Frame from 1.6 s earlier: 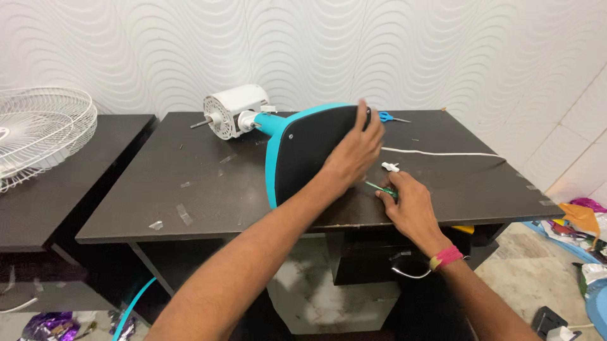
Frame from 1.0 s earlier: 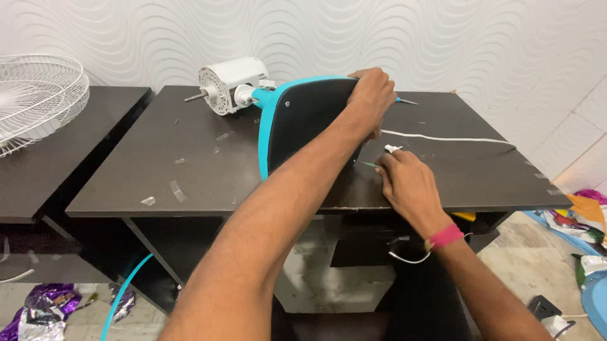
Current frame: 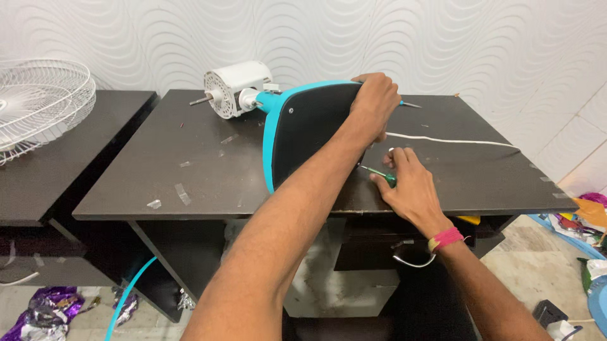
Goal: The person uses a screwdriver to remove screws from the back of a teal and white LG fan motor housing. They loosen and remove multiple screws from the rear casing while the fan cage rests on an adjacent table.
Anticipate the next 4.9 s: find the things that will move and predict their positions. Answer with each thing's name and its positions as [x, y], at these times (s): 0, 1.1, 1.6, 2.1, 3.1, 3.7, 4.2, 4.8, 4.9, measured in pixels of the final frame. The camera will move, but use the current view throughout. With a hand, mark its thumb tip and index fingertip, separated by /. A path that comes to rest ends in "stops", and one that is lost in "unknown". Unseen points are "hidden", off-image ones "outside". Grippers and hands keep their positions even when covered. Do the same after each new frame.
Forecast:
left hand: [368, 132]/[370, 107] [298, 151]/[253, 112] [307, 182]/[290, 183] [305, 185]/[293, 178] [304, 185]/[292, 174] stops
right hand: [374, 173]/[388, 162] [375, 173]/[383, 172] [383, 171]/[385, 168] [382, 170]/[380, 167] [383, 171]/[381, 166] [380, 166]/[384, 172] [378, 171]/[378, 164] [378, 165]/[386, 169] [378, 166]/[385, 175]

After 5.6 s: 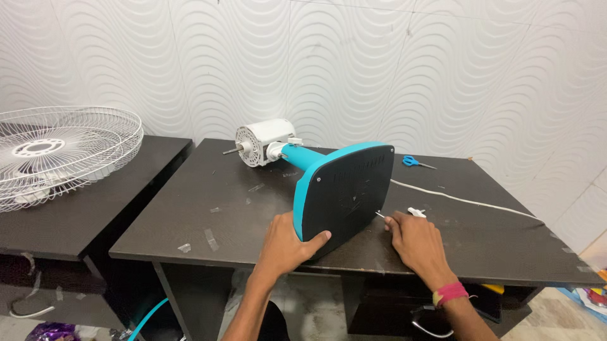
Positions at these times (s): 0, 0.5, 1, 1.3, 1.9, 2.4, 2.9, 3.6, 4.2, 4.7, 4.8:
teal and white fan body: [317, 169] [316, 169] [322, 165] [347, 160] [357, 151] [361, 151] [400, 155] [406, 157] stops
green-handled screwdriver: [385, 218] [388, 216] [396, 215] [418, 213] [432, 214] [425, 213] [459, 214] [458, 215] hidden hidden hidden
left hand: [327, 236]/[318, 224] [327, 239]/[315, 227] [336, 229]/[324, 214] [388, 229]/[362, 210] [351, 192]/[349, 166] [279, 168]/[243, 140] [327, 188]/[291, 159] [336, 193]/[298, 159] [330, 194]/[297, 157] stops
right hand: [389, 218]/[394, 228] [393, 217]/[397, 223] [387, 218]/[400, 216] [411, 216]/[424, 211] [416, 211]/[435, 210] [399, 218]/[421, 205] [430, 211]/[486, 209] [432, 221]/[491, 217] [457, 202]/[486, 205] stops

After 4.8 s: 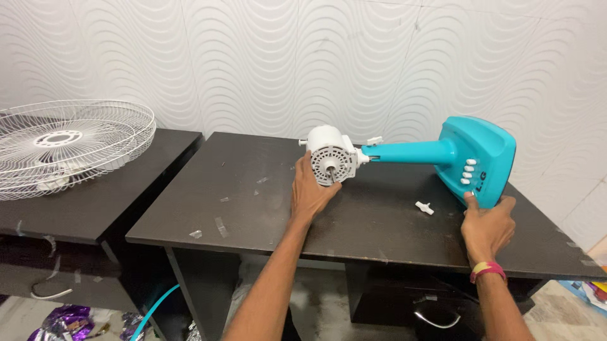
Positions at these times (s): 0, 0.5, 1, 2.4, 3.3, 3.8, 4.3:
green-handled screwdriver: hidden [391, 203] [387, 176] [380, 171] [378, 168] stops
left hand: [339, 186]/[307, 151] [342, 185]/[308, 148] [348, 187]/[365, 160] [356, 174]/[364, 152] stops
right hand: [468, 196]/[496, 200] [403, 191]/[401, 194] [381, 180]/[384, 165] [380, 172]/[377, 162] [376, 175]/[377, 161] [380, 170]/[376, 161] [385, 169]/[381, 158]

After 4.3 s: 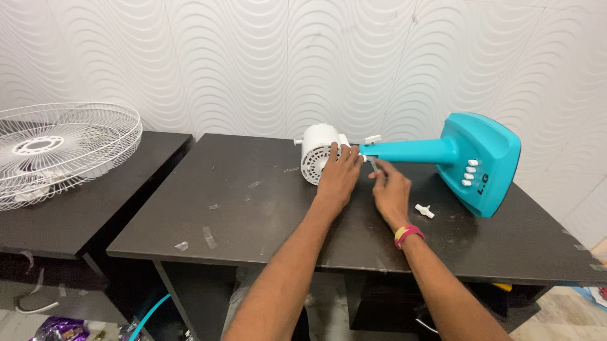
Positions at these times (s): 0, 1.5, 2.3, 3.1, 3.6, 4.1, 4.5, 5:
teal and white fan body: [415, 152] [411, 155] [412, 154] [417, 155] [428, 155] [431, 156] [421, 148] [423, 147]
green-handled screwdriver: [375, 168] [357, 194] [377, 179] [385, 179] [402, 176] [408, 185] [393, 188] [376, 191]
left hand: [347, 179]/[357, 154] [190, 171]/[175, 151] [321, 190]/[300, 150] [337, 189]/[300, 146] [343, 191]/[312, 144] [363, 196]/[323, 149] [339, 160]/[298, 136] [346, 175]/[296, 140]
right hand: [380, 172]/[377, 160] [348, 195]/[354, 193] [361, 188]/[370, 174] [357, 188]/[366, 173] [372, 180]/[376, 171] [398, 172]/[383, 172] [359, 192]/[361, 162] [358, 188]/[360, 168]

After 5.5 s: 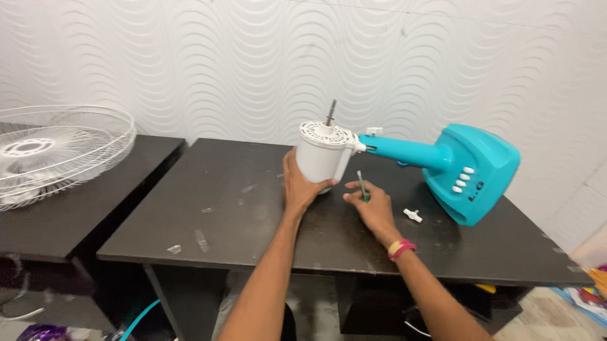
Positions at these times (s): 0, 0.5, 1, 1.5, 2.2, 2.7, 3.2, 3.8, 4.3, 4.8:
teal and white fan body: [410, 152] [410, 153] [405, 160] [388, 174] [371, 166] [373, 164] stops
green-handled screwdriver: [362, 187] [509, 199] [507, 190] [503, 133] [465, 127] [459, 196] [455, 204] [347, 185] [349, 183] [330, 193]
small white plastic knob: [413, 215] [413, 215] [413, 215] [413, 215] [413, 215] [413, 215] [445, 210] [325, 184] [310, 183] [79, 218]
left hand: [337, 184]/[296, 147] [337, 184]/[301, 149] [327, 180]/[296, 150] [308, 176]/[279, 145] [290, 171]/[265, 146] [290, 172]/[267, 151] [294, 172]/[285, 149] [315, 172]/[316, 160] [307, 181]/[309, 174] [62, 222]/[76, 209]
right hand: [346, 196]/[348, 186] [473, 192]/[516, 188] [473, 180]/[493, 192] [463, 135]/[488, 156] [434, 125]/[457, 151] [445, 197]/[455, 200] [454, 226]/[460, 215] [329, 187]/[332, 179] [331, 198]/[343, 178] [323, 203]/[327, 187]

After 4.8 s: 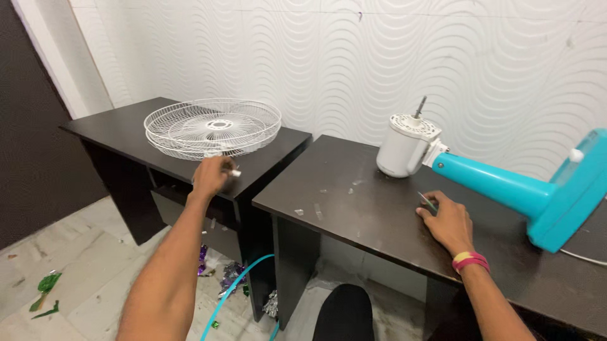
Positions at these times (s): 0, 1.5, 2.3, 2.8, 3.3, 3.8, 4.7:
teal and white fan body: [494, 185] [494, 185] [494, 185] [494, 185] [494, 185] [489, 179] [468, 177]
green-handled screwdriver: [429, 203] [419, 209] [417, 211] [422, 195] [441, 201] [432, 203] [413, 207]
left hand: [225, 172]/[234, 166] [382, 203]/[383, 200] [382, 206]/[382, 201] [382, 204]/[385, 200] [553, 227]/[509, 175] outside/[567, 159] [506, 218]/[489, 176]
right hand: [418, 210]/[426, 197] [416, 212]/[417, 203] [412, 213]/[414, 205] [425, 197]/[424, 194] [439, 207]/[444, 200] [435, 210]/[434, 204] [414, 214]/[413, 205]

